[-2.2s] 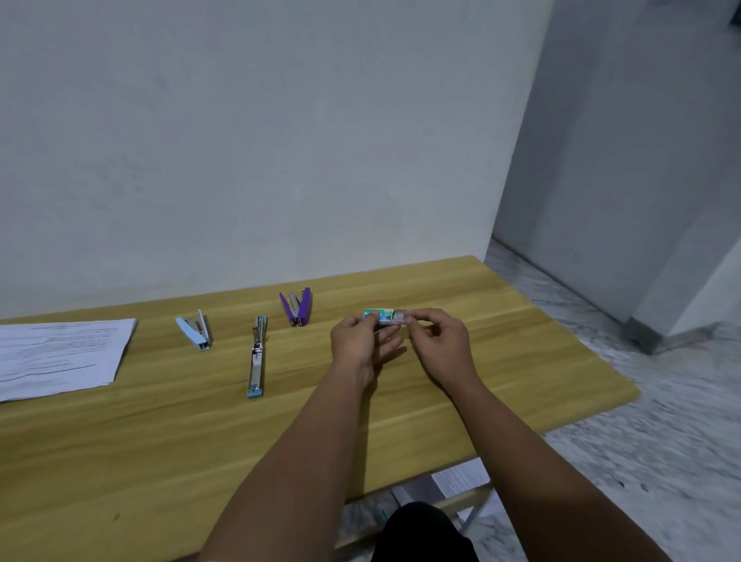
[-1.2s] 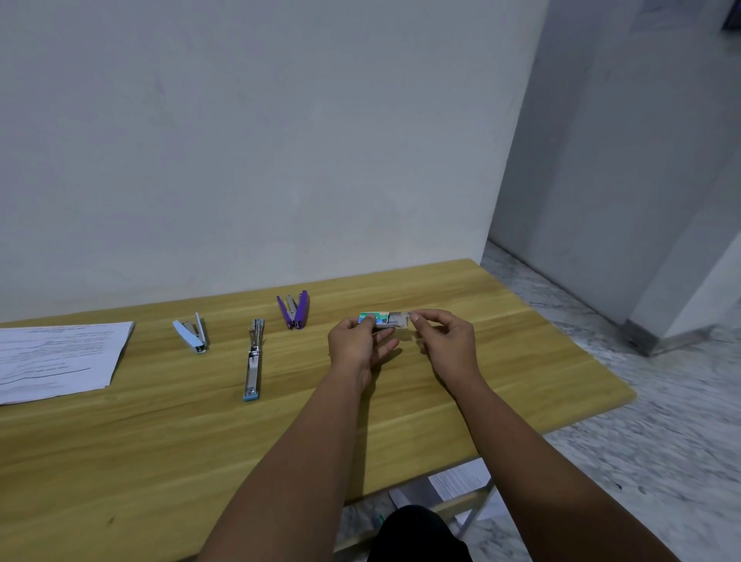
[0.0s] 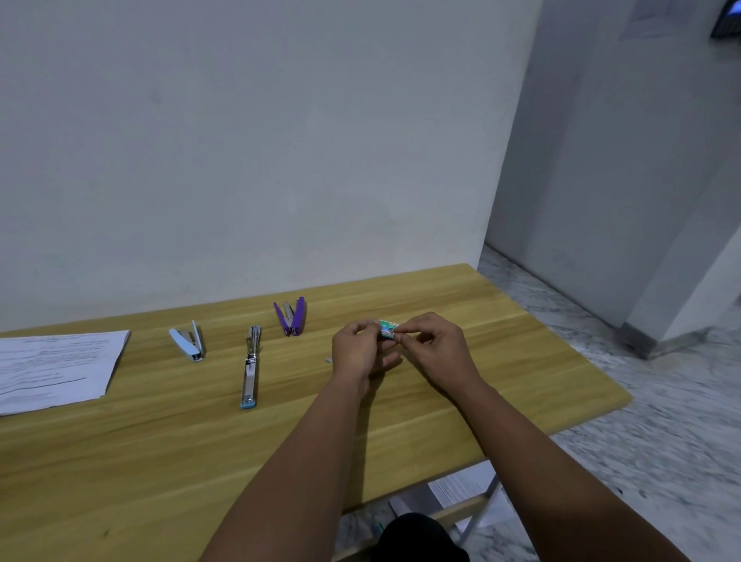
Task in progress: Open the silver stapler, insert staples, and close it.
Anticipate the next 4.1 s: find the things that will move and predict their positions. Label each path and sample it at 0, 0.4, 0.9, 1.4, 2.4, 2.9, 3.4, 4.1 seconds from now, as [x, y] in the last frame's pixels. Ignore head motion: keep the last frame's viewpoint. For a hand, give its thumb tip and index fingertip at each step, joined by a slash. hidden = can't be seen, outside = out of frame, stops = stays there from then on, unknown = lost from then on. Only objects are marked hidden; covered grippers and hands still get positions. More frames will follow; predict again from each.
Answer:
silver stapler with blue tip: [251, 367] [251, 367] [251, 367] [252, 361] [203, 391] [199, 391] [212, 388] [227, 382]
left hand: [377, 327]/[380, 323] [382, 332]/[388, 323] [334, 306]/[329, 298] [254, 343]/[246, 342] [215, 390]/[212, 381] [215, 389]/[211, 380] [216, 388]/[212, 379] [215, 387]/[221, 378]
right hand: [397, 339]/[395, 330] [398, 337]/[397, 327] [423, 344]/[424, 344] [399, 340]/[396, 347] [229, 382]/[225, 380] [242, 385]/[235, 381] [239, 383]/[229, 384] [277, 360]/[260, 368]

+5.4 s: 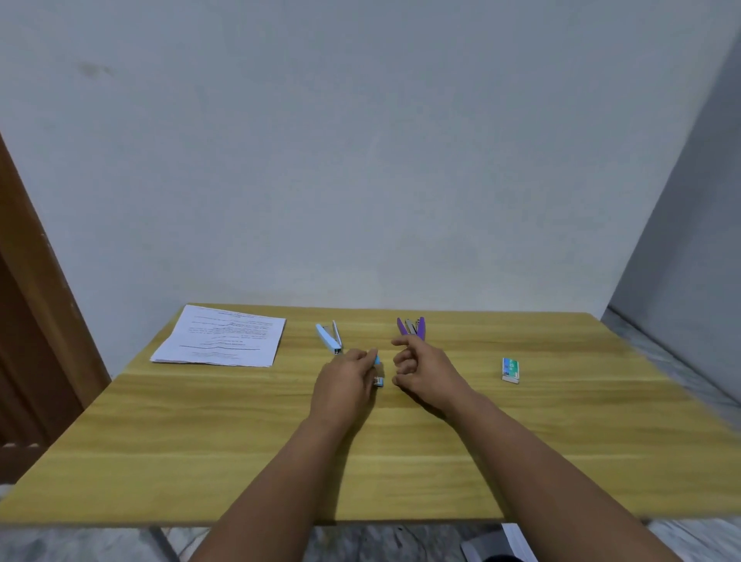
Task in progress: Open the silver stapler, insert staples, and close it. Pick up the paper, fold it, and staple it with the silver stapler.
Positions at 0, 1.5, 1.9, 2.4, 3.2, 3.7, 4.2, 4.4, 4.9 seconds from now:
silver stapler with blue tip: [377, 372] [366, 364] [308, 370] [290, 350] [313, 342] [332, 347] [350, 355] [358, 357] [361, 373]
printed white paper: [222, 337] [222, 337] [220, 333] [228, 339] [249, 339] [269, 350] [272, 348] [272, 355] [257, 351]
left hand: [371, 366]/[374, 347] [239, 350]/[235, 340] [234, 353]/[215, 349] [224, 359]/[219, 338] [238, 346]/[230, 318] [248, 353]/[243, 337] [245, 334]/[238, 317] [247, 331]/[239, 321] [215, 330]/[219, 323]
right hand: [396, 383]/[392, 347] [350, 340]/[352, 337] [278, 351]/[279, 326] [270, 327]/[283, 316] [284, 321]/[287, 332] [301, 323]/[299, 332] [312, 331]/[307, 322] [313, 338]/[313, 330] [329, 349]/[320, 346]

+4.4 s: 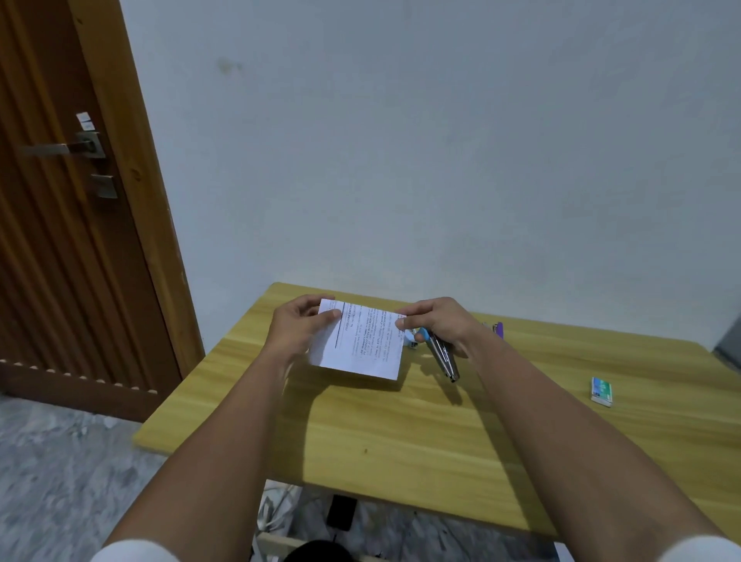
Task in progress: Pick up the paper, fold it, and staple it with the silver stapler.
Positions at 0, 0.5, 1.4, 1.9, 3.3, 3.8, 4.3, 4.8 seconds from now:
silver stapler with blue tip: [441, 353] [439, 370] [416, 353] [404, 343] [403, 345] [406, 346] [407, 348] [418, 339]
printed white paper: [360, 340] [345, 334] [339, 335] [345, 329] [366, 308] [368, 309] [371, 309] [375, 306]
left hand: [340, 314]/[333, 304] [310, 310]/[314, 303] [326, 337]/[321, 312] [336, 337]/[329, 314] [351, 314]/[355, 295] [350, 311]/[358, 294] [356, 309]/[365, 293] [363, 317]/[352, 285]
right hand: [398, 329]/[398, 322] [409, 341]/[399, 338] [408, 365]/[415, 357] [402, 347]/[409, 341] [395, 321]/[390, 343] [398, 321]/[390, 339] [400, 323]/[390, 339] [401, 312]/[396, 334]

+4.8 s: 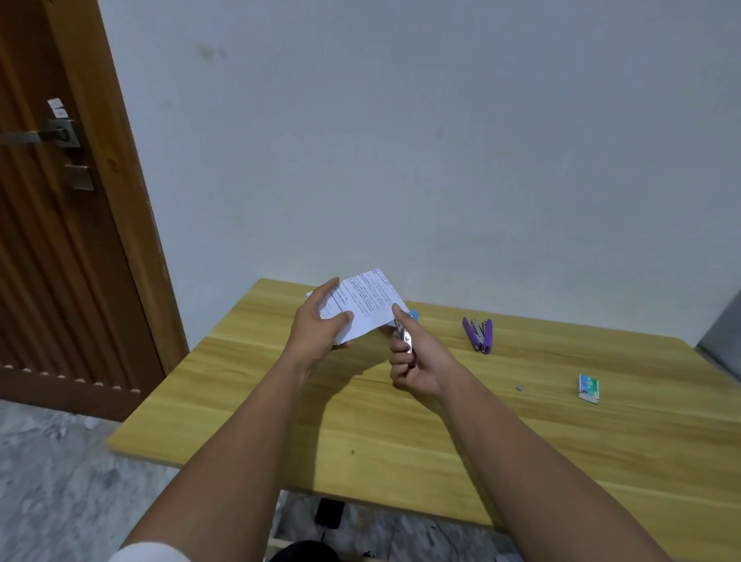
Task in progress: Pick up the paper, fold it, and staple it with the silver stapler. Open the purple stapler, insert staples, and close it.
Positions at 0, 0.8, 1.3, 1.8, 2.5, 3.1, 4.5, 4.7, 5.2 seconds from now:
silver stapler with blue tip: [406, 337] [411, 334] [400, 334] [408, 337] [485, 324] [445, 328] stops
printed white paper: [362, 304] [368, 281] [386, 287] [391, 296] [341, 327] stops
purple stapler: [478, 336] [478, 336] [478, 336] [478, 336] [478, 336] [478, 336] [498, 371] [504, 370] [494, 358]
left hand: [350, 315]/[339, 281] [361, 310]/[360, 309] [376, 314]/[376, 314] [381, 315]/[382, 310] [313, 326]/[297, 314] [327, 332]/[324, 328] [482, 354]/[484, 353] [471, 350]/[470, 351] [459, 367]/[459, 354]
right hand: [389, 309]/[384, 332] [408, 300]/[388, 326] [398, 303]/[386, 334] [398, 306]/[389, 319] [477, 330]/[488, 347] [441, 331]/[457, 336] [487, 363]/[484, 360] [513, 349]/[506, 353] [519, 346]/[517, 343]

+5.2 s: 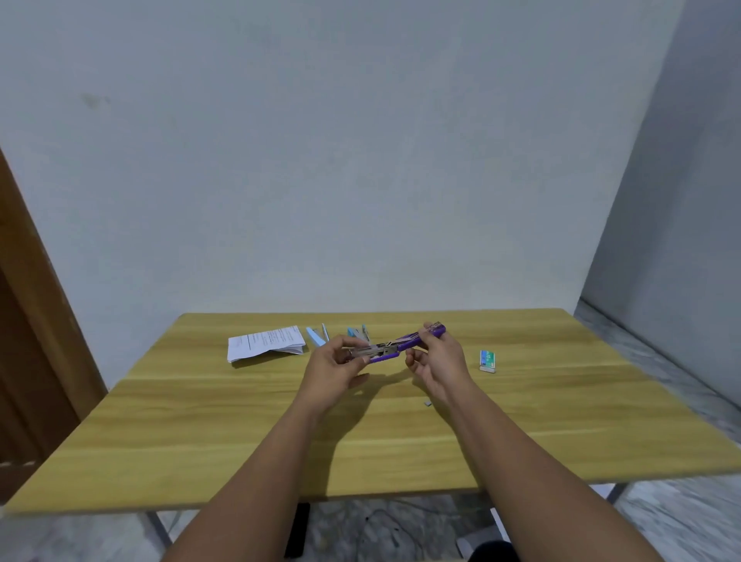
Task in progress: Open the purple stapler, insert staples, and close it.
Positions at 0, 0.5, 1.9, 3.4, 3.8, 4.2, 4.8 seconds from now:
small green and blue staple box: [487, 360] [487, 360] [487, 360] [487, 360] [487, 360] [511, 359] [496, 352]
purple stapler: [394, 346] [388, 341] [393, 323] [401, 338] [405, 328] [424, 332] [424, 332]
left hand: [368, 361]/[367, 349] [374, 359]/[369, 344] [391, 331]/[387, 351] [403, 349]/[397, 348] [409, 334]/[399, 330] [473, 344]/[467, 340] [486, 352]/[487, 354]
right hand: [419, 334]/[418, 332] [412, 331]/[413, 331] [436, 334]/[412, 336] [395, 323]/[405, 329] [460, 336]/[485, 345] [507, 362]/[512, 346] [506, 364]/[510, 348]

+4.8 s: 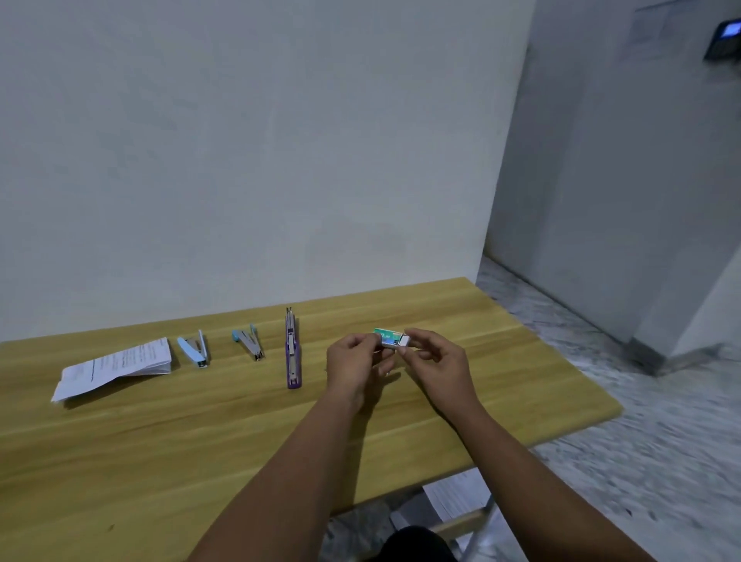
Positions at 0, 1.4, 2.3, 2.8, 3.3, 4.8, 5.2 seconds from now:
small green and blue staple box: [391, 337] [380, 339] [324, 329] [320, 321] [321, 321] [322, 327] [324, 335]
left hand: [381, 340]/[382, 342] [378, 345]/[377, 346] [320, 330]/[318, 325] [315, 324]/[315, 318] [314, 323]/[315, 316] [316, 330]/[319, 326] [316, 337]/[324, 337]
right hand: [400, 350]/[404, 332] [427, 346]/[426, 345] [342, 338]/[343, 335] [332, 329]/[335, 324] [335, 327]/[338, 323] [341, 338]/[337, 332] [335, 343]/[333, 336]

